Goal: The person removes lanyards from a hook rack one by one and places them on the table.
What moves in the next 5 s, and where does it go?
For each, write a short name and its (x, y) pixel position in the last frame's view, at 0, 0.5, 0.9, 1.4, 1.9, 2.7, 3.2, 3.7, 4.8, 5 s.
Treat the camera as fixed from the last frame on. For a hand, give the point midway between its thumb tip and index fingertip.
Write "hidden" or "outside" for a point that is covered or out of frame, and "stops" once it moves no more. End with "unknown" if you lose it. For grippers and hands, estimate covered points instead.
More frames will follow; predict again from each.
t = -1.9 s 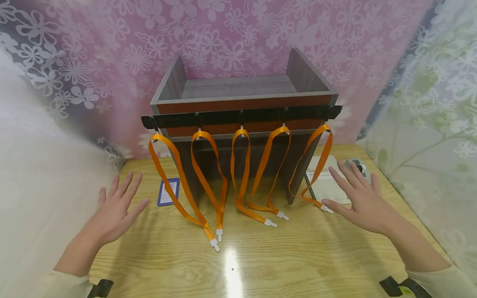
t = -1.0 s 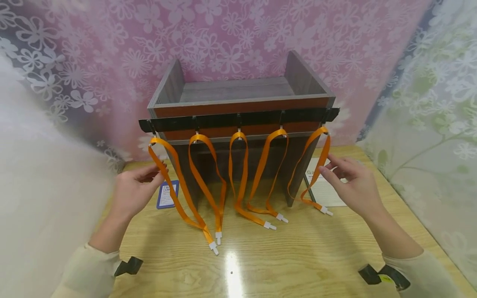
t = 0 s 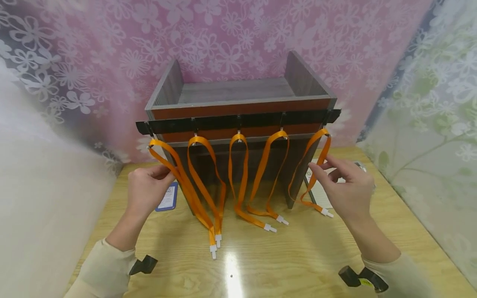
orange lanyard with white clip: (315, 171) (307, 169) (304, 168) (308, 172) (334, 168) (394, 184) (382, 195) (360, 210) (330, 230) (329, 231)
right hand: (320, 163) (306, 161) (304, 158) (314, 161) (342, 156) (409, 175) (392, 188) (367, 204) (337, 237) (337, 242)

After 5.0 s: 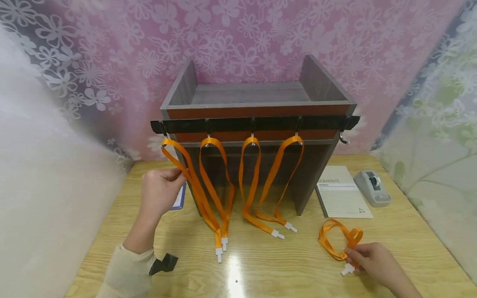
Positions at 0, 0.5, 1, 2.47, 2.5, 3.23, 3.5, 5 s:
right hand: (349, 253) (353, 252) (352, 242) (346, 199) (346, 198) (326, 188) (315, 186) (275, 183)

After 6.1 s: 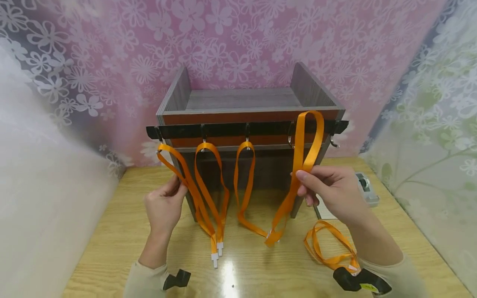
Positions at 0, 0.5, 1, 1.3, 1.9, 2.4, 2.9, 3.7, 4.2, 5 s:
orange lanyard with white clip: (297, 178) (318, 200) (330, 217) (329, 228) (319, 245) (313, 254) (308, 254) (308, 255) (302, 257) (302, 257)
right hand: (302, 180) (328, 193) (339, 209) (337, 218) (322, 232) (316, 245) (311, 254) (320, 244) (314, 226) (281, 198)

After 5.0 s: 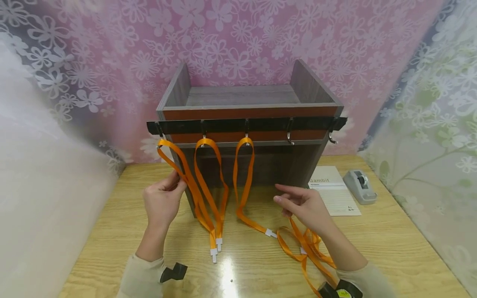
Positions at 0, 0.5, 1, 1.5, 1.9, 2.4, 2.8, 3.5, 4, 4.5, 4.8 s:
orange lanyard with white clip: (244, 186) (244, 186) (243, 185) (240, 184) (244, 181) (253, 177) (274, 171) (287, 189) (279, 204) (268, 217) (266, 224)
right hand: (280, 194) (263, 182) (248, 181) (238, 179) (244, 179) (254, 184) (271, 178) (288, 199) (285, 216) (279, 233) (278, 242)

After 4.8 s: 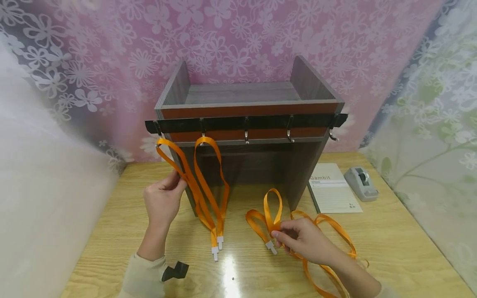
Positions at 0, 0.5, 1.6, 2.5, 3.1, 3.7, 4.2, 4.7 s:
right hand: (279, 240) (277, 255) (282, 239) (276, 198) (248, 178) (228, 175) (218, 176) (207, 182)

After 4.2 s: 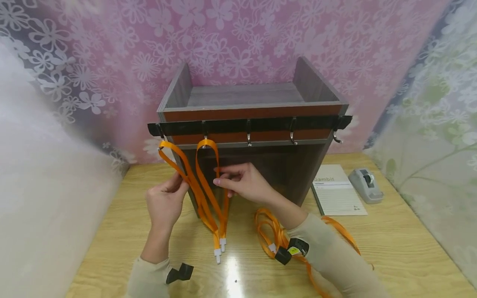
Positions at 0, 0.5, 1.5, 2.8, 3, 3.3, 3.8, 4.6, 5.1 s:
orange lanyard with white clip: (213, 189) (210, 188) (206, 188) (228, 181) (237, 181) (254, 173) (265, 188) (256, 218) (255, 228)
right hand: (220, 178) (210, 184) (201, 185) (220, 185) (226, 184) (242, 179) (257, 194) (254, 225) (254, 238)

